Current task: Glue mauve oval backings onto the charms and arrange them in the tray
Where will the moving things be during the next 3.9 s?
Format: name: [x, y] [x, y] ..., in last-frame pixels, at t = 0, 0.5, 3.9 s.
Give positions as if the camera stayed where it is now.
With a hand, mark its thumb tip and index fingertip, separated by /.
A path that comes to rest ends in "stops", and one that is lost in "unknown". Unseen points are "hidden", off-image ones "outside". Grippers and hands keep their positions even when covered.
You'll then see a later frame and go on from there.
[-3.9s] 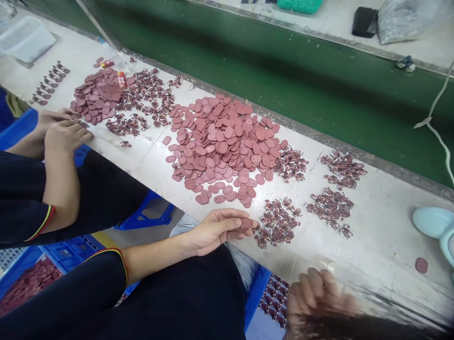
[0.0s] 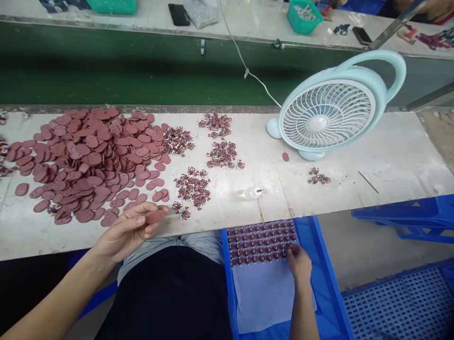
mauve oval backing: [155, 217] [159, 221] [167, 223]
left hand: [145, 204]/[170, 205] [156, 222]/[166, 211] [157, 225]/[176, 217]
right hand: [291, 240]/[290, 248] [302, 234]/[301, 242] [199, 212]/[204, 210]

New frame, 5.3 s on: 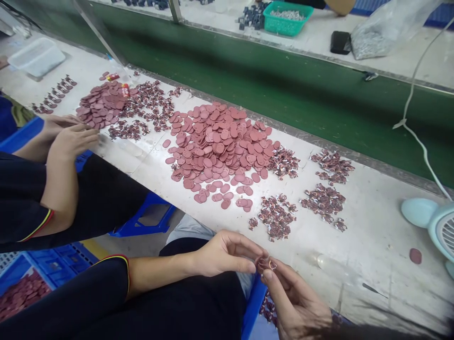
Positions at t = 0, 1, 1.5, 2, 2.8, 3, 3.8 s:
translucent glue bottle: [335, 270] [335, 270] [335, 270] [335, 270] [335, 270] [335, 270] [321, 296]
mauve oval backing: [262, 264] [274, 265] outside outside outside hidden hidden
mauve and metal charm: [267, 263] [279, 263] outside outside outside hidden hidden
mauve oval backing: hidden hidden hidden [244, 204] [240, 225] [262, 254] [274, 281]
left hand: [256, 277]/[258, 257] [266, 272]/[259, 266] [246, 210]/[245, 211] [245, 207]/[244, 198] [245, 227]/[244, 218] [258, 252]/[259, 246] [278, 278]/[276, 275]

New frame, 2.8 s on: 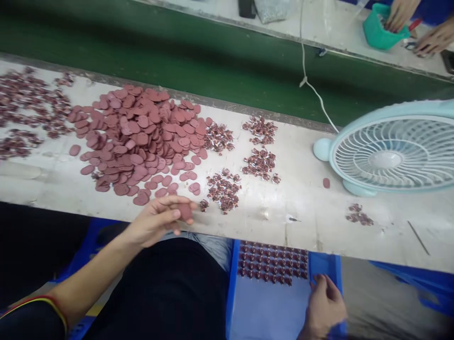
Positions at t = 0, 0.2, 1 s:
translucent glue bottle: [276, 216] [276, 216] [261, 242]
mauve oval backing: [184, 212] [210, 230] [225, 248]
left hand: [186, 211]/[191, 203] [202, 229]/[210, 223] [222, 244]/[230, 242]

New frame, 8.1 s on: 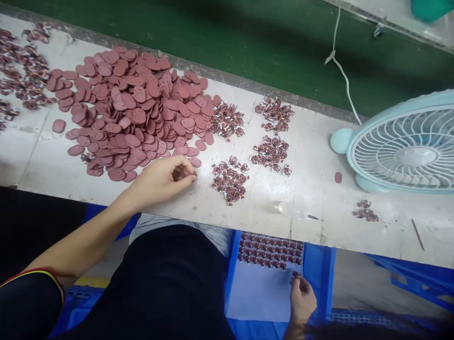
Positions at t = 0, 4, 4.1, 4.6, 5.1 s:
mauve oval backing: hidden [203, 213] [202, 212] [195, 208] [209, 220]
mauve and metal charm: hidden hidden [230, 199] [231, 211] [237, 222]
left hand: [197, 178]/[189, 177] [198, 218]/[209, 208] [197, 216]/[207, 206] [188, 212]/[200, 203] [204, 227]/[212, 214]
right hand: [302, 267]/[297, 278] [242, 220]/[237, 222] [229, 210]/[230, 206] [230, 210]/[238, 214] [230, 230]/[236, 223]

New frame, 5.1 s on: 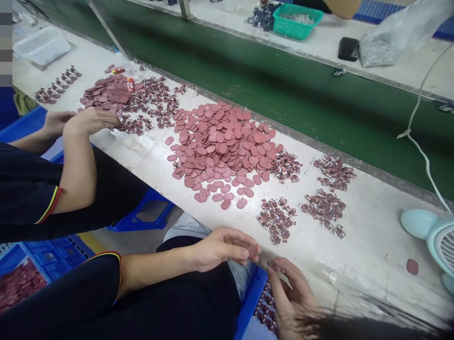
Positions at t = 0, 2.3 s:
mauve oval backing: [253, 251] outside
mauve and metal charm: [272, 265] outside
left hand: [251, 257]/[254, 246] [239, 202]/[240, 203]
right hand: [266, 270]/[270, 266] outside

